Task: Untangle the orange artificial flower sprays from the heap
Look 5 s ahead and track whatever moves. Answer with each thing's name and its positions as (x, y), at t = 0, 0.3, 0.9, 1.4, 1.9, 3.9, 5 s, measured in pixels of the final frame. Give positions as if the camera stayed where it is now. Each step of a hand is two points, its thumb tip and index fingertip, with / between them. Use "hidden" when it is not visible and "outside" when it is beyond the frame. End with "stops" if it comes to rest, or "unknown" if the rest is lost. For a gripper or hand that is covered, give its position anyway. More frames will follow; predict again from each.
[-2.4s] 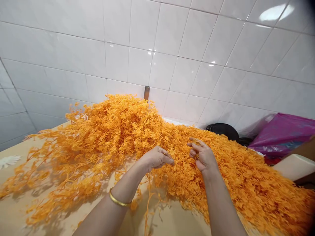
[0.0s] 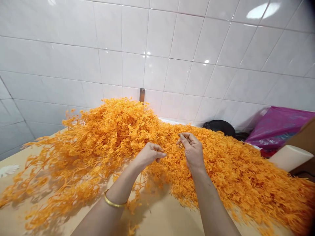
orange artificial flower spray: (140, 185) (136, 184) (126, 178) (128, 185) (187, 159) hidden hidden
orange artificial flower spray: hidden hidden hidden hidden hidden (133, 202) (157, 168)
left hand: (168, 154)/(162, 158) (158, 139)/(152, 144) (127, 113)/(129, 119) (134, 115)/(138, 122) (145, 121)/(151, 122) (171, 146)/(175, 146) (161, 143)/(156, 151)
right hand: (182, 135)/(180, 136) (190, 136)/(188, 137) outside (164, 170)/(164, 164) (178, 137)/(176, 141) (131, 179)/(129, 177) (172, 137)/(171, 145)

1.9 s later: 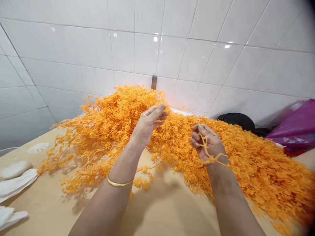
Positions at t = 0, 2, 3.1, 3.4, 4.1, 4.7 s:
orange artificial flower spray: hidden (147, 183) (172, 155) (175, 161) (174, 164) (177, 166)
left hand: (164, 107)/(170, 109) (198, 133)/(201, 133) (177, 132)/(171, 140) (182, 137)/(178, 141) (181, 143)/(174, 145) (187, 139)/(175, 144)
right hand: (197, 127)/(194, 131) (145, 164)/(143, 161) (189, 127)/(187, 135) (179, 143)/(186, 147) (182, 136)/(181, 139) (182, 132)/(186, 135)

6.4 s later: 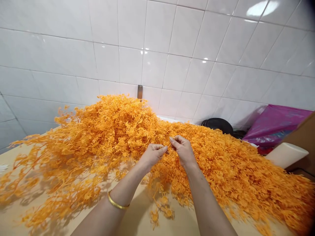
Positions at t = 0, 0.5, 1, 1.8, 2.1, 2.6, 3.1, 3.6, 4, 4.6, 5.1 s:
orange artificial flower spray: (160, 180) (159, 179) (161, 181) (162, 179) (161, 178) (162, 174) (161, 171) (163, 172) (164, 177) (163, 174) (161, 168)
left hand: (171, 146)/(166, 155) (160, 140)/(159, 146) (168, 144)/(166, 153) (165, 144)/(159, 148) (162, 141)/(164, 143) (159, 137)/(164, 145) (162, 147)/(159, 147) (163, 149)/(160, 150) (167, 154)/(161, 155) (164, 141)/(158, 146) (160, 142)/(157, 145)
right hand: (169, 138)/(173, 145) (171, 138)/(170, 142) (187, 135)/(185, 138) unknown

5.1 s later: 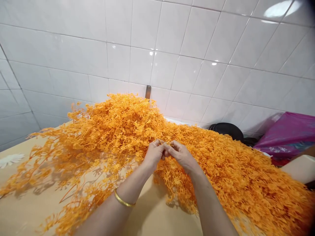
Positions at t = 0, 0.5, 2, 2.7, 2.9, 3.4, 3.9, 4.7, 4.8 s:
orange artificial flower spray: (168, 170) (163, 182) (191, 147) (200, 143) (202, 141) (228, 149) (181, 150) (172, 156) (173, 158)
left hand: (168, 143)/(165, 146) (169, 139)/(173, 140) (175, 154)/(170, 140) (180, 159)/(165, 167) (180, 147)/(179, 162) (182, 141)/(182, 147) unknown

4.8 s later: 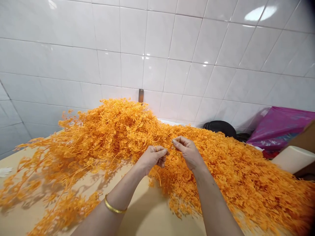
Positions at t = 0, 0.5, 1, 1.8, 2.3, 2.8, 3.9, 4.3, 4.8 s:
orange artificial flower spray: (165, 159) (165, 159) (169, 175) (164, 158) (167, 164) (164, 159) stops
left hand: (169, 149)/(169, 155) (169, 154)/(167, 156) (171, 161)/(168, 160) (166, 156)/(163, 151) (174, 158)/(169, 160) (170, 154)/(171, 156) (167, 154)/(164, 156) (170, 153)/(164, 157) (172, 152)/(165, 156)
right hand: (174, 140)/(174, 145) (166, 147)/(166, 149) (183, 136)/(185, 141) (164, 145)/(168, 152) (172, 140)/(178, 149) (189, 136)/(191, 144) (166, 149)/(168, 153) (169, 145)/(173, 150) (192, 136)/(196, 145)

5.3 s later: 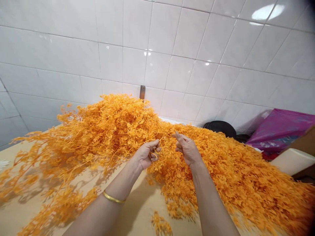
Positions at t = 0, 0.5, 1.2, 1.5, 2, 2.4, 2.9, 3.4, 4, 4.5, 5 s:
orange artificial flower spray: (157, 152) (158, 152) (158, 153) (159, 153) (165, 159) (161, 156) (156, 151) (156, 148) (158, 152) (157, 145) (152, 146)
left hand: (161, 140)/(159, 145) (168, 150)/(159, 149) (170, 150)/(166, 154) (170, 151)/(164, 155) (175, 158)/(170, 161) (172, 156)/(167, 158) (165, 144)/(161, 147) (165, 145)/(160, 148) (169, 149)/(164, 151) (164, 146)/(159, 145) (158, 140)/(153, 142)
right hand: (176, 135)/(173, 136) (164, 143)/(168, 149) (192, 133)/(196, 139) (176, 136)/(178, 140) (185, 134)/(186, 141) (171, 140)/(176, 147) (180, 138)/(183, 133) (164, 140)/(166, 148) (182, 137)/(183, 137) (162, 146)/(161, 148) (171, 137)/(176, 139)

